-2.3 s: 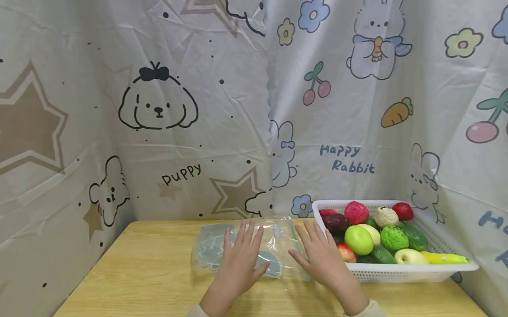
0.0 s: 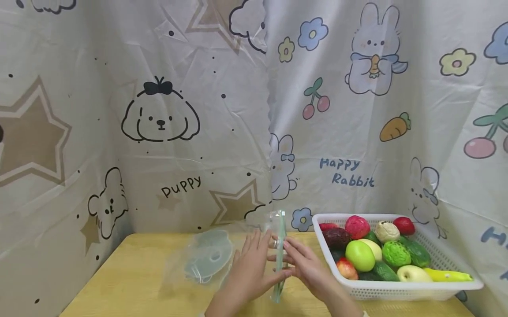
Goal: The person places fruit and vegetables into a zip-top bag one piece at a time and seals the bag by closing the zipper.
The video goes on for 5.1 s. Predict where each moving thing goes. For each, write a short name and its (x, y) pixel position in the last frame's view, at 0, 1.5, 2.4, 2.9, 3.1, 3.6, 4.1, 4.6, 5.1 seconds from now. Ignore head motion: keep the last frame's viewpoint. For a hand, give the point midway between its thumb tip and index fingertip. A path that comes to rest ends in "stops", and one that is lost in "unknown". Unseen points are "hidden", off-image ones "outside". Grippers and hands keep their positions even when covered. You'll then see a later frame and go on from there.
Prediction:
clear zip-top bag: (226, 260) (251, 238) (253, 233) (252, 228) (253, 232) (251, 231) (254, 231) (253, 230) (262, 232)
green pear: (360, 255) (360, 255) (360, 255) (360, 255) (360, 255) (360, 255) (357, 250) (354, 231) (311, 218)
left hand: (274, 244) (255, 232) (258, 230) (259, 222) (259, 234) (262, 232) (260, 234) (260, 235) (270, 232)
right hand: (272, 238) (283, 231) (287, 235) (282, 234) (282, 236) (322, 230) (343, 242) (342, 220) (311, 214)

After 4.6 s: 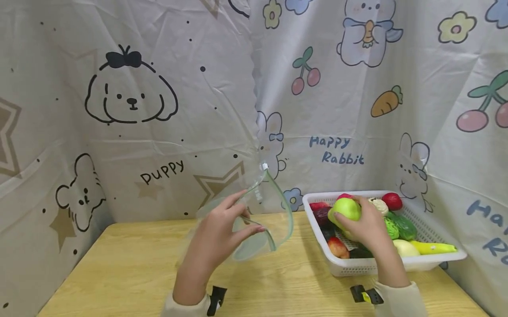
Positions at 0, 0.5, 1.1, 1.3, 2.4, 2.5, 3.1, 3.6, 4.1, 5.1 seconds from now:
clear zip-top bag: (242, 220) (252, 222) (266, 226) (267, 225) (258, 221) (257, 221) (260, 222) stops
green pear: (346, 213) (304, 205) (276, 243) (240, 255) (230, 254) (230, 254) (232, 257) hidden hidden hidden
red and yellow pear-shaped fruit: (338, 248) (338, 248) (338, 248) (338, 248) (334, 241) (335, 239) (327, 197) (298, 209) (262, 242) (241, 255)
left hand: (250, 225) (261, 221) (266, 212) (263, 211) (251, 202) (251, 202) (255, 204) (257, 205) (259, 206) (255, 204)
right hand: (334, 203) (304, 200) (294, 201) (304, 196) (321, 241) (321, 239) (318, 193) (289, 206) (283, 209) (361, 206)

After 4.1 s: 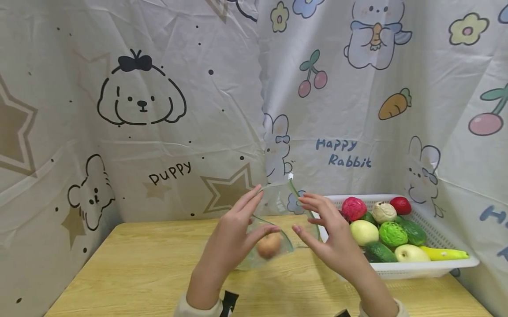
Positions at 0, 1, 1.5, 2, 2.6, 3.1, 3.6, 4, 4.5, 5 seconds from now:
red and yellow pear-shaped fruit: (269, 244) (248, 256) (247, 257) (248, 257) (248, 256) (248, 256) (248, 256) (248, 257) (250, 257) (252, 260)
pale yellow round pear: (412, 255) (412, 255) (404, 255) (399, 254) (398, 254) (391, 254) (389, 245) (387, 237) (366, 215) (310, 227)
right hand: (290, 211) (369, 210) unknown

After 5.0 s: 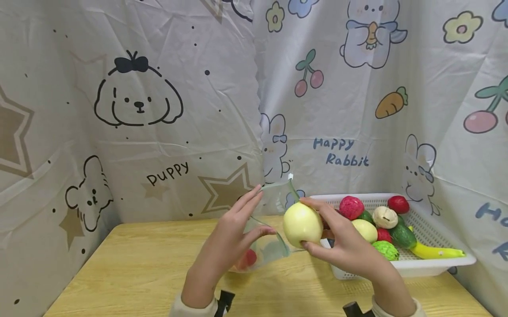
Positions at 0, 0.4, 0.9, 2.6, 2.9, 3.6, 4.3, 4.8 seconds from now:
clear zip-top bag: (267, 227) (268, 230) (271, 234) (251, 213) (245, 210) (244, 219) (247, 211) (250, 211)
green pear: hidden hidden hidden (251, 236) (250, 229) (249, 240) (243, 229) (245, 228)
red and yellow pear-shaped fruit: (247, 259) (250, 262) (238, 267) hidden hidden (248, 251) (243, 241) (246, 242)
pale yellow round pear: (302, 225) (296, 229) (256, 261) (253, 257) (252, 256) (242, 271) (244, 261) (246, 261)
left hand: (264, 209) (266, 211) (260, 202) (244, 199) (220, 196) (216, 194) (218, 186) (229, 201)
right hand: (295, 219) (287, 224) (288, 221) (266, 183) (266, 169) (261, 178) (290, 178) (345, 210)

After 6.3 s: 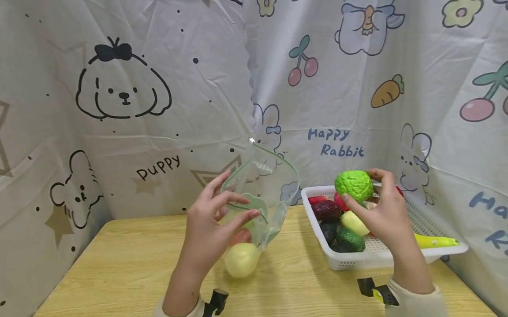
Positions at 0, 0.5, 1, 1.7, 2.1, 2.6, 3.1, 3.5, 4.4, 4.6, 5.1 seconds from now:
clear zip-top bag: (254, 210) (257, 212) (261, 214) (261, 213) (261, 213) (259, 213) (260, 212) (264, 214) (277, 221) stops
pale yellow round pear: (241, 260) (242, 263) (244, 265) (241, 264) (240, 264) (237, 265) (239, 264) (243, 264) (247, 271) stops
bumpy green custard apple: (354, 187) (314, 193) (299, 195) (242, 234) (238, 234) (230, 235) (238, 234) (250, 237) (260, 242) stops
green avocado: (350, 240) (350, 240) (350, 240) (350, 240) (350, 240) (346, 239) (347, 236) (350, 233) (343, 178) (330, 185) (319, 190)
left hand: (248, 208) (252, 200) (262, 206) (250, 199) (250, 198) (249, 198) (247, 197) (254, 212) (275, 231) stops
right hand: (346, 184) (307, 192) (294, 194) (321, 183) (334, 229) (327, 233) (335, 233) (338, 228) (335, 179) (325, 185) (314, 190)

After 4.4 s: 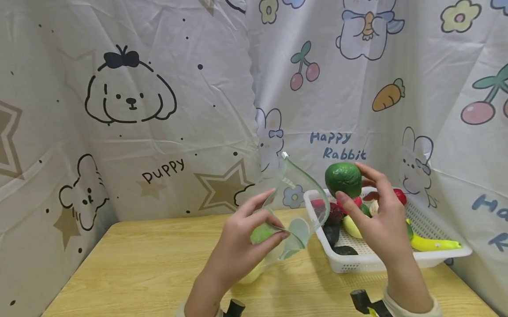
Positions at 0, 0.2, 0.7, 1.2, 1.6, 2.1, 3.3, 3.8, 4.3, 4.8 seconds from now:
green avocado: (344, 180) (331, 186) (321, 191) (268, 252) (268, 253) (269, 253) (267, 253) (267, 254) (268, 253) (263, 253)
black avocado: (344, 251) (344, 251) (344, 251) (344, 251) (344, 251) (344, 251) (344, 248) (344, 241) (345, 241) (352, 206)
right hand: (336, 181) (327, 186) (315, 191) (313, 192) (320, 190) (327, 216) (327, 242) (331, 242) (330, 242) (338, 201)

